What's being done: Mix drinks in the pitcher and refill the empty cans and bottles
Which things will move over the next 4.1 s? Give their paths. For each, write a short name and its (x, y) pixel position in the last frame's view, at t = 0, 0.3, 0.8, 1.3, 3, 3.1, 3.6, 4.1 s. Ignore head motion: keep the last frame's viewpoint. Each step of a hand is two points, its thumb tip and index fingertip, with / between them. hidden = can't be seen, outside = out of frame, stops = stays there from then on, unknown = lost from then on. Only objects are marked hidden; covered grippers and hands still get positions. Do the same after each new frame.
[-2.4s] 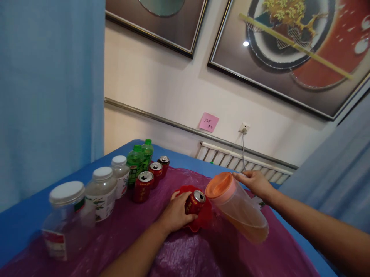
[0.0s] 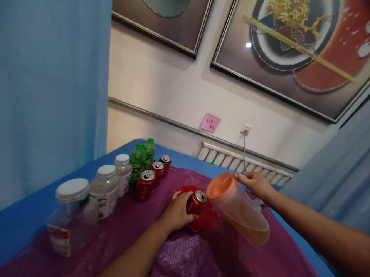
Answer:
open red drink can: (197, 203) (197, 203) (197, 203) (196, 203) (189, 197) (189, 196) (188, 197) (192, 208)
left hand: (197, 220)/(198, 195) (197, 219)/(198, 195) (197, 220)/(198, 196) (197, 220)/(198, 195) (195, 206)/(192, 187) (194, 204)/(191, 186) (195, 203)/(190, 185) (198, 216)/(199, 191)

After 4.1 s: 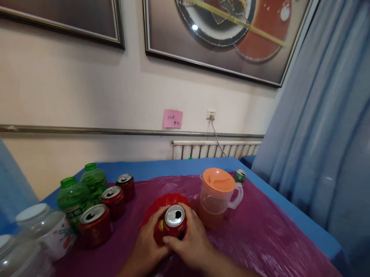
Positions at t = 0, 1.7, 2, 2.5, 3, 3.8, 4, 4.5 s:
open red drink can: (172, 225) (249, 187) stops
open red drink can: (96, 226) (96, 226) (96, 226) (96, 226) (100, 225) (106, 223) (133, 227) (199, 249)
left hand: (173, 237)/(169, 208) (163, 215)/(162, 208) (165, 218)/(166, 209) (162, 220)/(165, 210) (126, 213)/(118, 198) (120, 219)/(99, 209) (146, 225)/(126, 211) (203, 268)/(188, 222)
right hand: (169, 241)/(177, 206) (248, 182)/(255, 179) (248, 236)/(245, 226) outside outside outside outside/(185, 261) outside/(203, 236)

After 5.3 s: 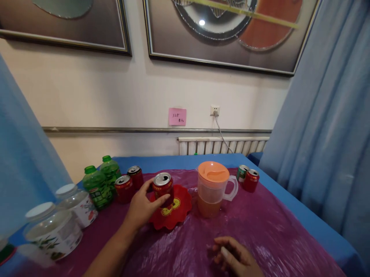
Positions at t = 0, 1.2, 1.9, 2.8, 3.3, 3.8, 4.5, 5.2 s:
clear pitcher with orange lid: (212, 189) hidden (202, 191) (201, 196) stops
open red drink can: (164, 190) (168, 200) (169, 203) stops
left hand: (168, 194)/(158, 180) (168, 208)/(164, 192) (171, 215)/(167, 195) (172, 218)/(168, 196) stops

